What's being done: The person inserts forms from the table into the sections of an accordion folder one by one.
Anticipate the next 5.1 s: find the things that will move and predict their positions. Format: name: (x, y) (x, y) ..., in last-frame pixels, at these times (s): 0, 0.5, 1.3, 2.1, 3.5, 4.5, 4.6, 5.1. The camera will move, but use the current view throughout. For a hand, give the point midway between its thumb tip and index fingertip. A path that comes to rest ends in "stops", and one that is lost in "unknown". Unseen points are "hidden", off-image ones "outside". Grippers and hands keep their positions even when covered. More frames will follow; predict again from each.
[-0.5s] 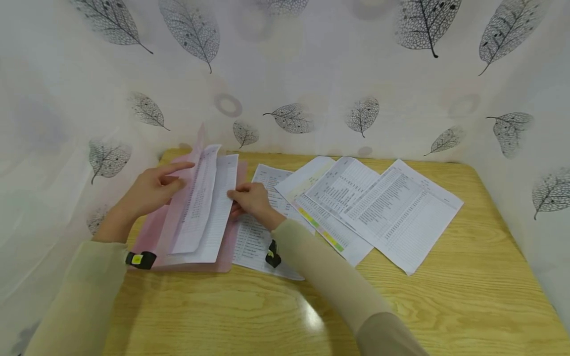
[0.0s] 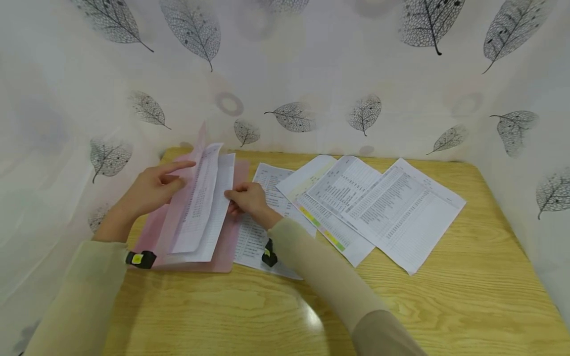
right hand: (226, 195) (224, 196) (226, 196) (229, 194) (387, 186) (448, 201) (451, 202) (460, 206)

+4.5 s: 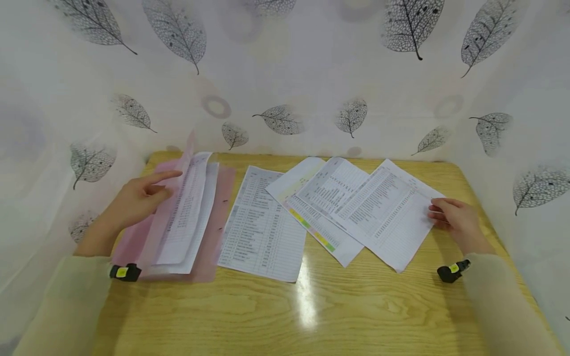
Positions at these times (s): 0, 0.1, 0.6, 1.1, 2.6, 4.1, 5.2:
white printed form with lined columns: (390, 213) (390, 213) (392, 212) (389, 213) (384, 213) (374, 213) (334, 211)
right hand: (432, 200) (434, 201) (443, 204) (441, 204) (431, 199) (417, 193) (373, 186)

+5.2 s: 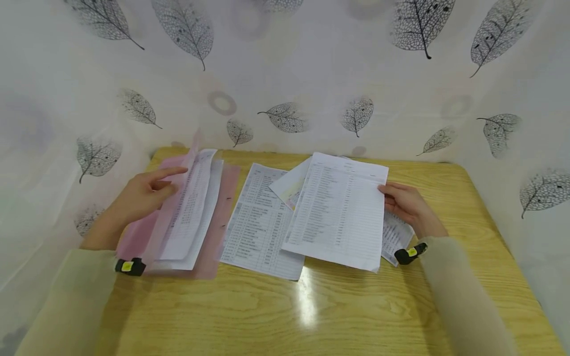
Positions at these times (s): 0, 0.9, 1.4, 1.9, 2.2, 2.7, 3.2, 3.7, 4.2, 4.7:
white printed form with lined columns: (339, 210) (309, 211) (297, 210) (280, 210) (271, 212) (263, 212) (253, 213) (247, 213) stops
right hand: (378, 186) (345, 181) (333, 179) (319, 179) (310, 180) (302, 180) (293, 179) (286, 179) stops

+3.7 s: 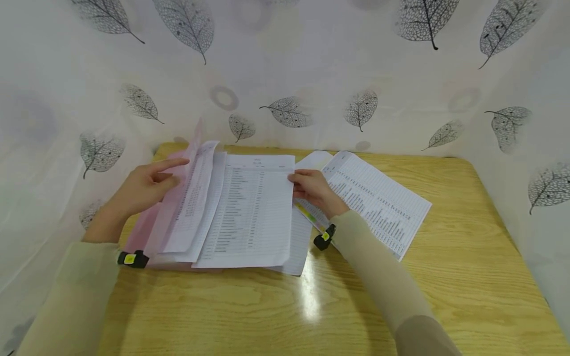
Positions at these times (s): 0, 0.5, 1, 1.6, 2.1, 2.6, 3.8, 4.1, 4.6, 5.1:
white printed form with lined columns: (249, 209) (245, 208) (247, 207) (248, 205) (242, 206) (235, 207) (233, 207) (229, 208) (226, 209) (224, 209)
right hand: (288, 174) (284, 174) (284, 173) (286, 173) (279, 172) (272, 174) (270, 174) (266, 173) (262, 174) (258, 175)

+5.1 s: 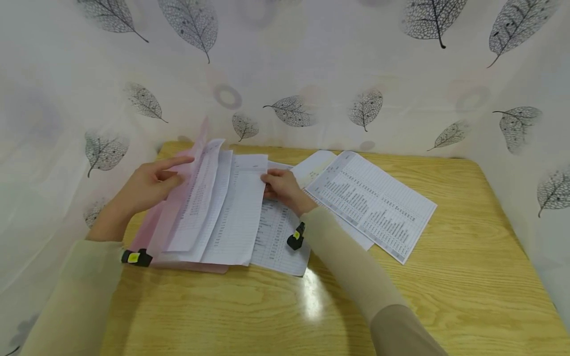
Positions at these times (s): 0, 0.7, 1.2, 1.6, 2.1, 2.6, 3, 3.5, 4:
right hand: (261, 174) (251, 176) (247, 178) (243, 180) (237, 182) (235, 181) (235, 182) (248, 178) (283, 173)

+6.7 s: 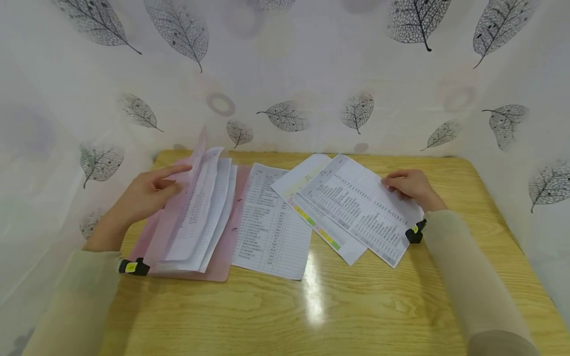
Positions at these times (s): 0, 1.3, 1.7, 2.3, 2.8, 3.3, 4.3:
white printed form with gray table bands: (363, 207) (362, 205) (361, 205) (353, 207) (348, 203) (340, 203) (320, 200)
right hand: (385, 182) (385, 186) (384, 187) (375, 189) (374, 187) (366, 188) (347, 187)

